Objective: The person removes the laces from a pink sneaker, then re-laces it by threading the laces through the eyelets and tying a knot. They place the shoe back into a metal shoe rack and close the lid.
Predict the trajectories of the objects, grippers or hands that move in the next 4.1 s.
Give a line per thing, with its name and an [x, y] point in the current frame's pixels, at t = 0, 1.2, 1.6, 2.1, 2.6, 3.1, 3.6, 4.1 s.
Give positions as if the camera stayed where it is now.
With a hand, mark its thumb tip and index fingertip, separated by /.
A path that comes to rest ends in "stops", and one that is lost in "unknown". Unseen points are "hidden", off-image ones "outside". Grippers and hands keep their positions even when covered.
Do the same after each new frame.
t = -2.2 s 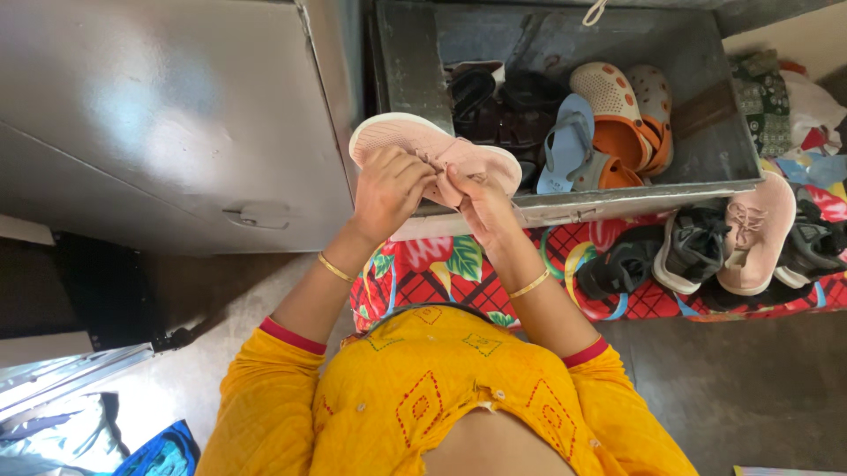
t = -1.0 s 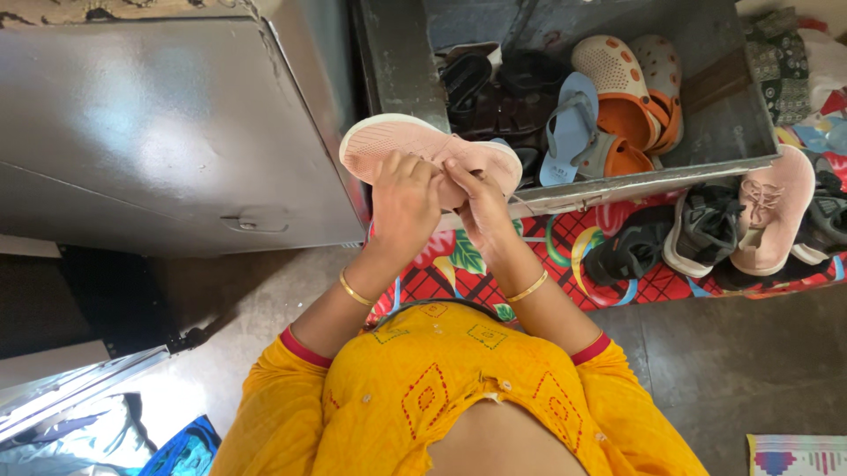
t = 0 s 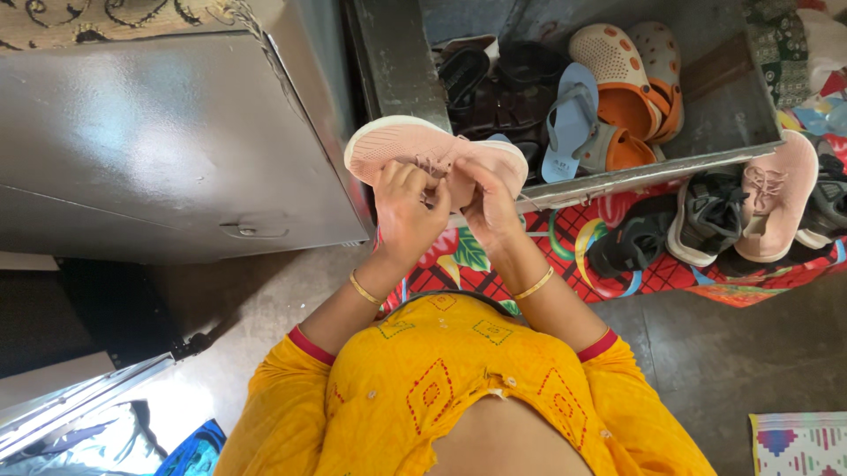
left hand: [443, 184]/[432, 193] [451, 181]/[442, 180] [449, 175]/[449, 165] [448, 172]/[448, 156] [446, 182]/[452, 150] [451, 178]/[449, 154] [340, 152]/[324, 147] [437, 190]/[417, 182]
right hand: [465, 163]/[456, 165] [471, 162]/[461, 158] [469, 161]/[456, 156] [468, 160]/[460, 157] [470, 156]/[461, 155] [469, 158]/[458, 156] [475, 149]/[467, 157] [487, 127]/[491, 126]

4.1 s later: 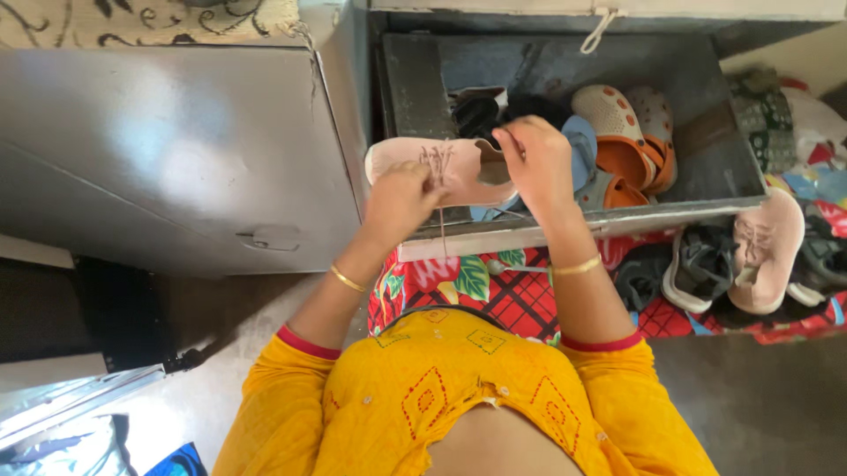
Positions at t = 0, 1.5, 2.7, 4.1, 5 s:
pink sneaker: [442, 172] [451, 154] [414, 146] [415, 152] [412, 153]
left hand: [449, 196]/[431, 189] [419, 127]/[425, 122] [438, 168]/[436, 167] [424, 155]/[423, 154] [416, 156]/[424, 166]
right hand: [497, 141]/[500, 140] [677, 129]/[672, 123] [448, 149]/[448, 144] [444, 171]/[443, 167] [433, 164]/[436, 157]

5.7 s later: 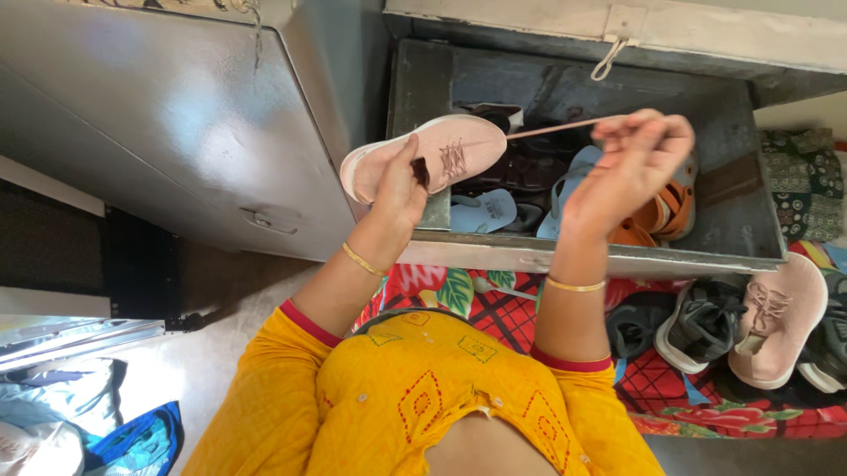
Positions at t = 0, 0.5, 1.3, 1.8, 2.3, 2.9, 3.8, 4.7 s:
pink sneaker: [426, 156] [417, 153] [430, 168] [457, 202] [467, 212] [472, 201] [480, 203] [472, 196]
left hand: [416, 134]/[432, 136] [472, 134]/[477, 124] [402, 156]/[402, 153] [482, 81]/[469, 114] [458, 166]/[472, 139] [434, 180]/[431, 173] [497, 167]/[500, 158] [537, 75]/[519, 46]
right hand: [657, 118]/[655, 115] [502, 150]/[513, 137] [574, 109]/[548, 110] [436, 162]/[441, 162] [480, 131]/[478, 151] [519, 154]/[512, 165] [562, 121]/[548, 141] [472, 157]/[470, 172]

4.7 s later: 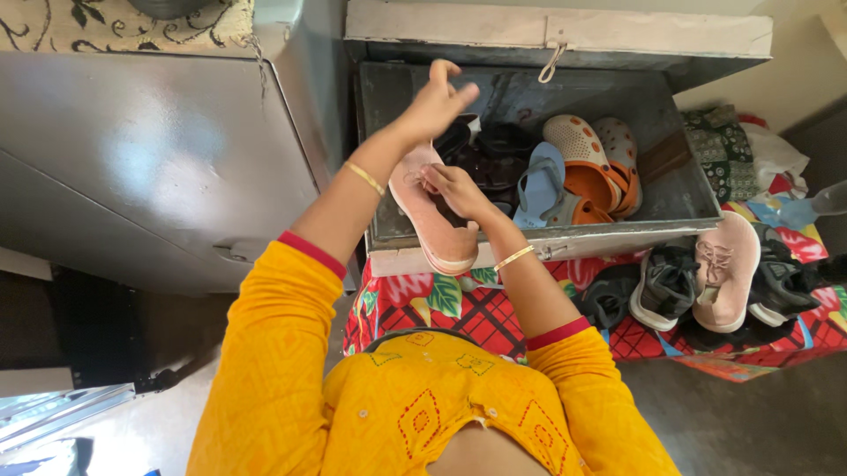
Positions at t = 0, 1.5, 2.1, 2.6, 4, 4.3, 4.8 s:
pink sneaker: [431, 205] [436, 197] [445, 188] [505, 143] [514, 146] stops
pink sneaker: [725, 270] [725, 270] [725, 270] [725, 270] [725, 270] [725, 270] [698, 242]
grey and black sneaker with white sole: [664, 284] [664, 284] [664, 284] [664, 284] [664, 284] [664, 284] [630, 261]
left hand: [473, 89]/[454, 66] [392, 162]/[392, 158] [419, 176]/[403, 160] [472, 200]/[447, 157] [541, 210]/[533, 179] [639, 254]/[643, 227] [647, 268]/[633, 262]
right hand: [427, 170]/[426, 185] [471, 196]/[473, 189] [473, 204]/[479, 199] [525, 191]/[520, 186] [534, 250]/[538, 215] [648, 237]/[663, 217] [720, 262]/[754, 241]

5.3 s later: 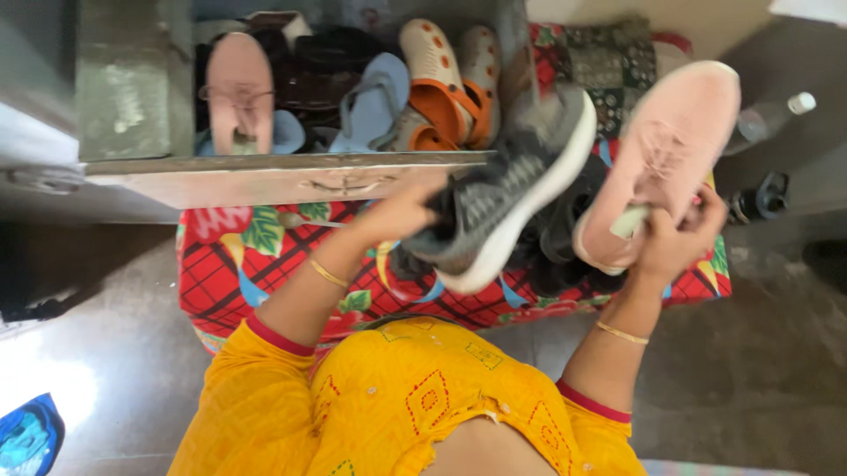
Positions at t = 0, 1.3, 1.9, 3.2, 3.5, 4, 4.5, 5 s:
pink sneaker: [659, 161] [358, 64] [358, 64] [358, 64] [358, 64] [358, 64] [358, 64] hidden
grey and black sneaker with white sole: [510, 188] [298, 52] stops
grey and black sneaker with white sole: [630, 240] [630, 240] [630, 240] [630, 240] [630, 240] [603, 180] [607, 87] [372, 37]
black sneaker with orange logo: [413, 258] [413, 258] [445, 229] [433, 45] [422, 62] stops
black sneaker: [569, 218] [569, 218] [562, 189] [484, 89] [479, 70] stops
black canvas lace-up shoe: [524, 241] [524, 241] [524, 241] [524, 241] [524, 241] [520, 186] [472, 118] [328, 44]
left hand: [438, 219]/[450, 189] [440, 226]/[443, 194] [414, 241]/[419, 225] [443, 108]/[450, 83] [519, 166]/[541, 148] [493, 208]/[488, 196] [432, 156]/[441, 140] [313, 73]/[313, 75]
right hand: [651, 210]/[687, 188] [471, 204]/[496, 174] [531, 230]/[554, 216] [453, 115]/[457, 119] [538, 164]/[558, 149] [571, 226]/[603, 223] [603, 154]/[634, 140] [373, 101]/[383, 79]

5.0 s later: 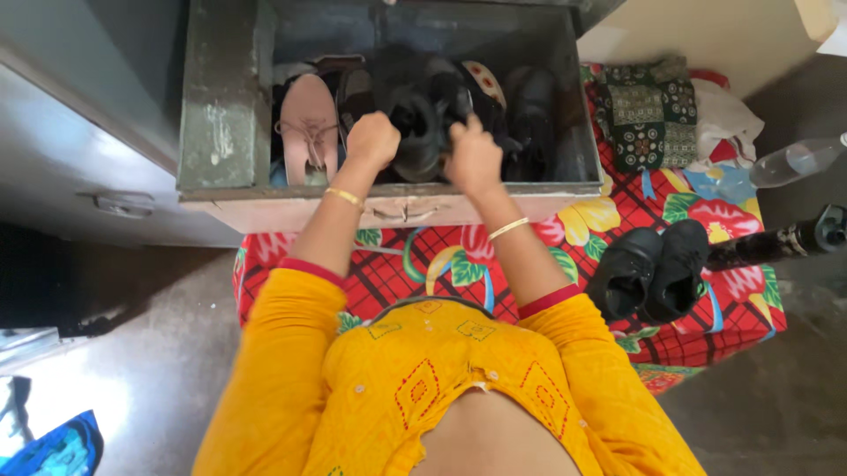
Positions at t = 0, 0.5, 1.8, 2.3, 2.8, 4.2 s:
grey and black sneaker with white sole: [450, 103] [444, 97] [488, 124] stops
black canvas lace-up shoe: [406, 112] [397, 114] [438, 124] stops
black leather shoe: [625, 271] [625, 271] [633, 252] [633, 281] [643, 297] [316, 118]
black canvas lace-up shoe: [678, 268] [678, 268] [680, 248] [665, 268] [679, 286] [370, 130]
left hand: [384, 134]/[382, 135] [386, 140]/[380, 144] [602, 313]/[608, 305] [657, 297]/[643, 289] [678, 298]/[656, 282] [363, 179]/[355, 195]
right hand: [446, 159]/[456, 138] [438, 166]/[442, 133] [626, 276]/[658, 279] [636, 277]/[641, 271] [692, 260]/[690, 264] [359, 172]/[379, 172]

